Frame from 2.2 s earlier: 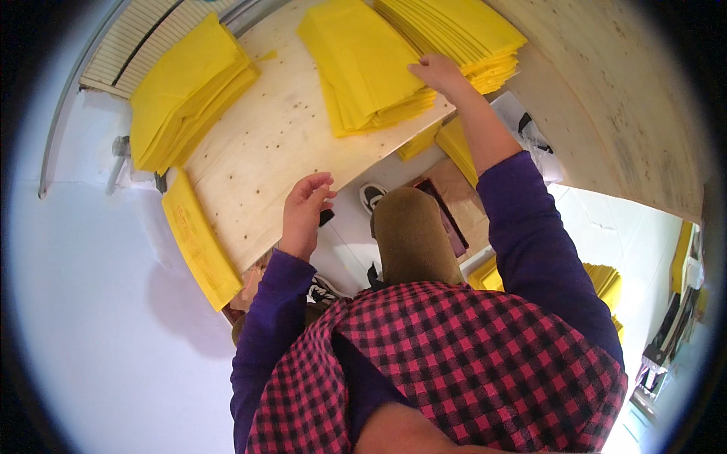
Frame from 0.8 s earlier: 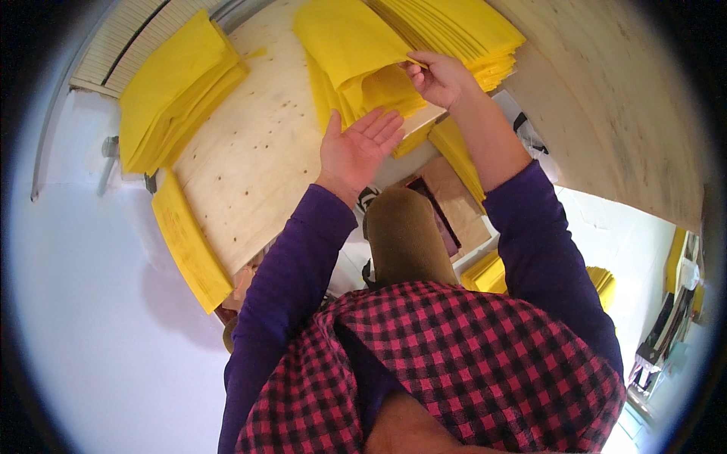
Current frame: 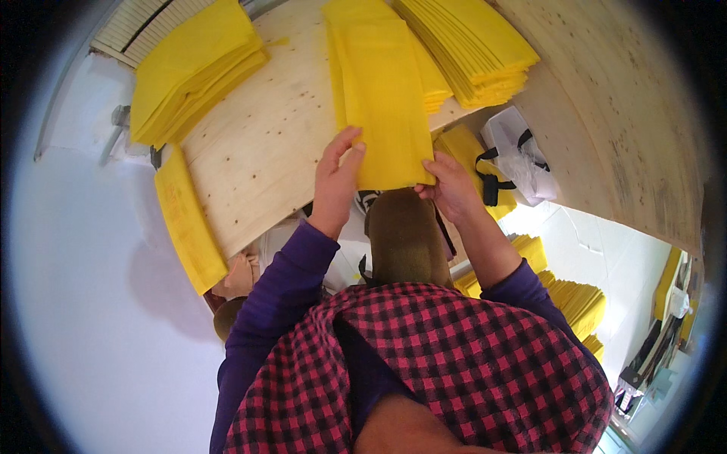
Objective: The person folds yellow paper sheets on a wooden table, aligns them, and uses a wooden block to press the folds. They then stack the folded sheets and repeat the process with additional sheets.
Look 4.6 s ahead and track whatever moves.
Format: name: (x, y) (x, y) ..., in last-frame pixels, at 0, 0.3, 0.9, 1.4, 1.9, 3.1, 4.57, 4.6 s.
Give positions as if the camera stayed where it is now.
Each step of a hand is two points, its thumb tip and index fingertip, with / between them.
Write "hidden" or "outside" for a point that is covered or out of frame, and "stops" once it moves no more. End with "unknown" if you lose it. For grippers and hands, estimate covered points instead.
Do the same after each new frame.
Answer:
folded yellow paper sheet: (384, 102) (383, 104) (382, 111) (334, 158) (260, 167) (265, 161) (253, 133) (253, 133)
stack of folded yellow paper: (427, 77) (427, 77) (427, 77) (427, 77) (427, 77) (427, 77) (379, 56) (378, 56)
left hand: (354, 148)/(350, 128) (346, 138)/(345, 129) (355, 149)/(358, 142) (314, 217)/(294, 184) (271, 216)/(255, 204) (269, 186)/(259, 176) (369, 57)/(372, 63) (364, 56)/(368, 61)
right hand: (426, 160)/(417, 158) (422, 164)/(412, 163) (421, 147)/(407, 149) (367, 154)/(363, 127) (304, 156)/(305, 135) (325, 138)/(325, 115) (410, 49)/(402, 58) (408, 49)/(401, 58)

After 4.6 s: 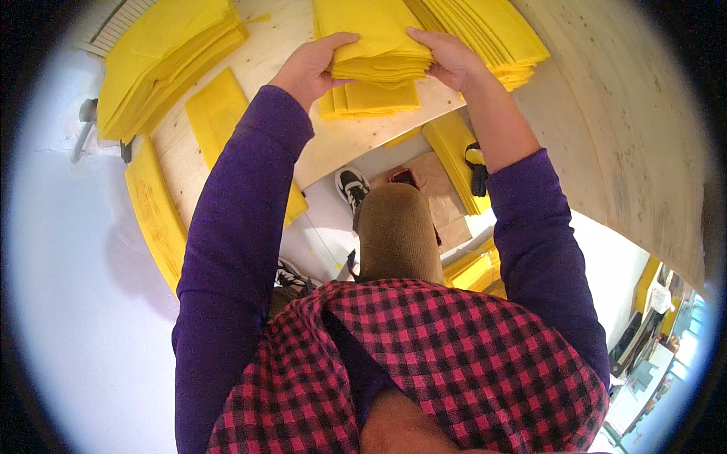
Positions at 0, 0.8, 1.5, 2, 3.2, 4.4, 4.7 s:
stack of folded yellow paper: (373, 36) (356, 35) (332, 67) stops
dark red wooden block with handle: hidden hidden hidden (412, 210) (410, 208) (509, 217) (534, 256)
left hand: (357, 36)/(359, 42) (352, 76)/(342, 74) (351, 137)/(323, 112) (190, 263)/(182, 251) (201, 267)/(195, 260) (215, 308)/(209, 294) (213, 305)/(204, 291)
right hand: (407, 31)/(397, 39) (386, 48)/(384, 58) (440, 72)/(443, 66) (425, 218)/(426, 220) (412, 215)/(413, 216) (505, 218)/(500, 208) (532, 255)/(524, 244)

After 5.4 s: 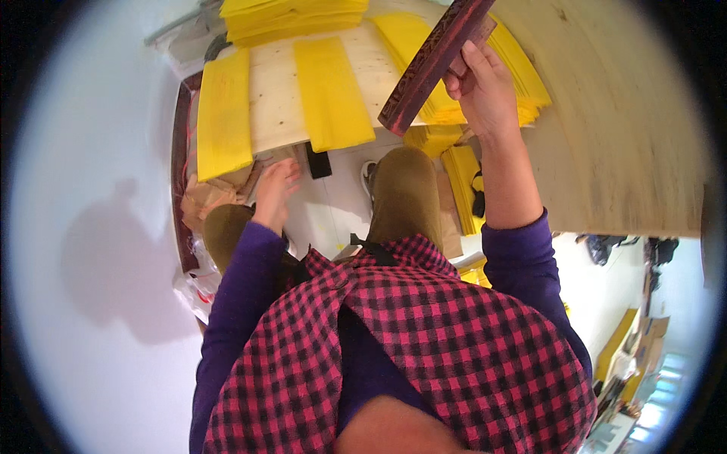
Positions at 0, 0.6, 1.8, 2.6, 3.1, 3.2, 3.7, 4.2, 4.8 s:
folded yellow paper sheet: (332, 93) (331, 89) (334, 96) (330, 95) (306, 93) (283, 90) (213, 119) stops
dark red wooden block with handle: (438, 59) (345, 52) (330, 94) (374, 83) (372, 80) stops
left hand: (286, 161)/(291, 159) (330, 140)/(337, 145) (331, 147)/(334, 153) (313, 118)/(315, 121) (293, 96)/(294, 88) (270, 94)/(272, 83) (198, 123)/(201, 114) (203, 120)/(207, 109) (197, 124)/(187, 118)
right hand: (467, 43)/(455, 47) (351, 43)/(362, 52) (326, 87)/(339, 90) (384, 77)/(381, 87) (381, 78)/(375, 82) (382, 77)/(376, 80) (379, 77)/(374, 83) stops

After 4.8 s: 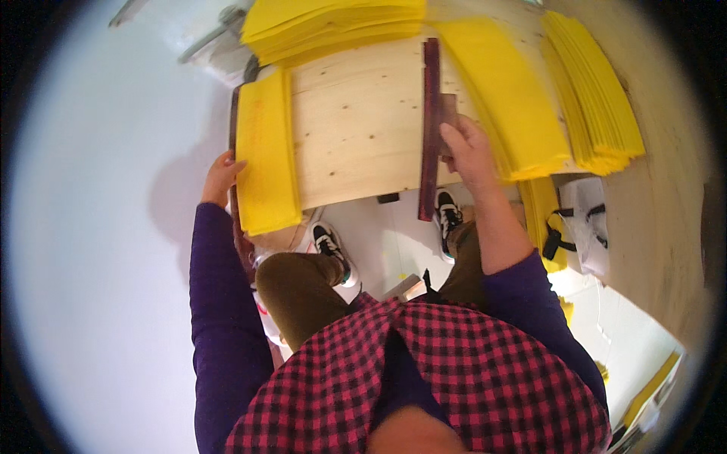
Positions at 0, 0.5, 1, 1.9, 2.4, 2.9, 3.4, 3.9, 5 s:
dark red wooden block with handle: (433, 127) (516, 125) (556, 141) (544, 138) (496, 126) (408, 114) (390, 125) (394, 127) (454, 148)
folded yellow paper sheet: (508, 93) (508, 93) (524, 93) (434, 123) (390, 135) (382, 136) (381, 135) (382, 134) (395, 127)
left hand: (243, 163)/(233, 153) (433, 108)/(437, 108) (496, 102)/(492, 109) (402, 133)/(396, 124) (369, 165)/(352, 145) (373, 219)/(363, 213) (387, 203)/(397, 206) (388, 203)/(397, 206) (375, 110)/(378, 110)
right hand: (442, 125)/(439, 128) (532, 123)/(521, 127) (573, 139)/(560, 126) (562, 136)/(547, 124) (512, 119)/(502, 119) (405, 106)/(422, 107) (382, 115)/(399, 110) (384, 119)/(401, 115) (464, 143)/(459, 148)

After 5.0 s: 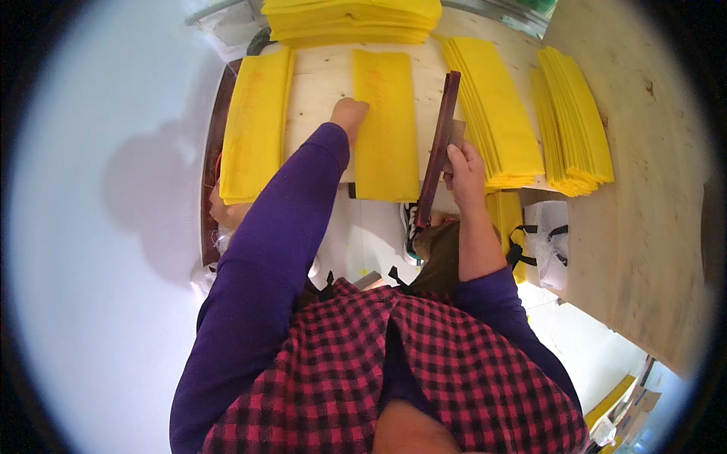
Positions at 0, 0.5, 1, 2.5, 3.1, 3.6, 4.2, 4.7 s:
dark red wooden block with handle: (441, 148) (446, 144) (438, 144) (541, 173) (524, 163) (458, 133) (389, 123) (381, 127)
folded yellow paper sheet: (385, 123) (317, 119) (247, 127) (254, 128) stops
folded yellow paper sheet: (500, 109) (500, 109) (500, 109) (499, 115) (407, 126) (386, 130) stops
left hand: (370, 103)/(372, 105) (301, 105)/(307, 91) (231, 112)/(238, 105) (488, 111)/(481, 114) (378, 125)/(377, 125) (359, 171)/(363, 177) (369, 187)/(375, 194) (373, 187)/(379, 193)
right hand: (451, 145)/(445, 149) (456, 143)/(450, 145) (446, 143)/(442, 147) (556, 179)/(547, 164) (538, 166)/(529, 157) (471, 130)/(462, 131) (384, 111)/(399, 112) (373, 116)/(390, 118)

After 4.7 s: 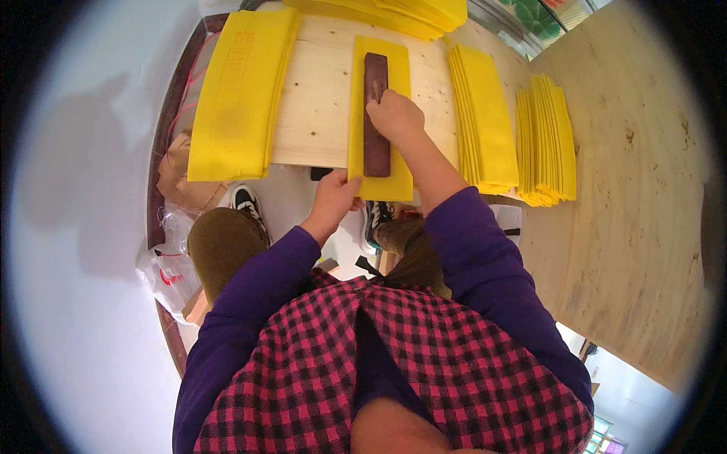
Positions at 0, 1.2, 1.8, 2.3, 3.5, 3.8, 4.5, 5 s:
dark red wooden block with handle: (376, 115) (453, 152) (451, 160) (453, 161) (467, 161) (469, 164) (472, 167) (477, 166)
folded yellow paper sheet: (381, 118) (384, 123) (382, 122) (381, 122) (377, 157) (377, 156) (365, 153) (356, 146)
left hand: (360, 176)/(363, 182) (380, 123)/(377, 122) (369, 123)/(366, 118) (364, 123)/(364, 119) (336, 161)/(349, 139) (340, 162)/(351, 140) (341, 152)/(347, 149) (343, 153)/(338, 125)
right hand: (373, 102)/(385, 107) (467, 146)/(463, 159) (464, 156)/(459, 167) (468, 157)/(463, 169) (482, 157)/(471, 163) (487, 159)/(476, 163) (488, 161)/(479, 167) (491, 163)/(483, 168)

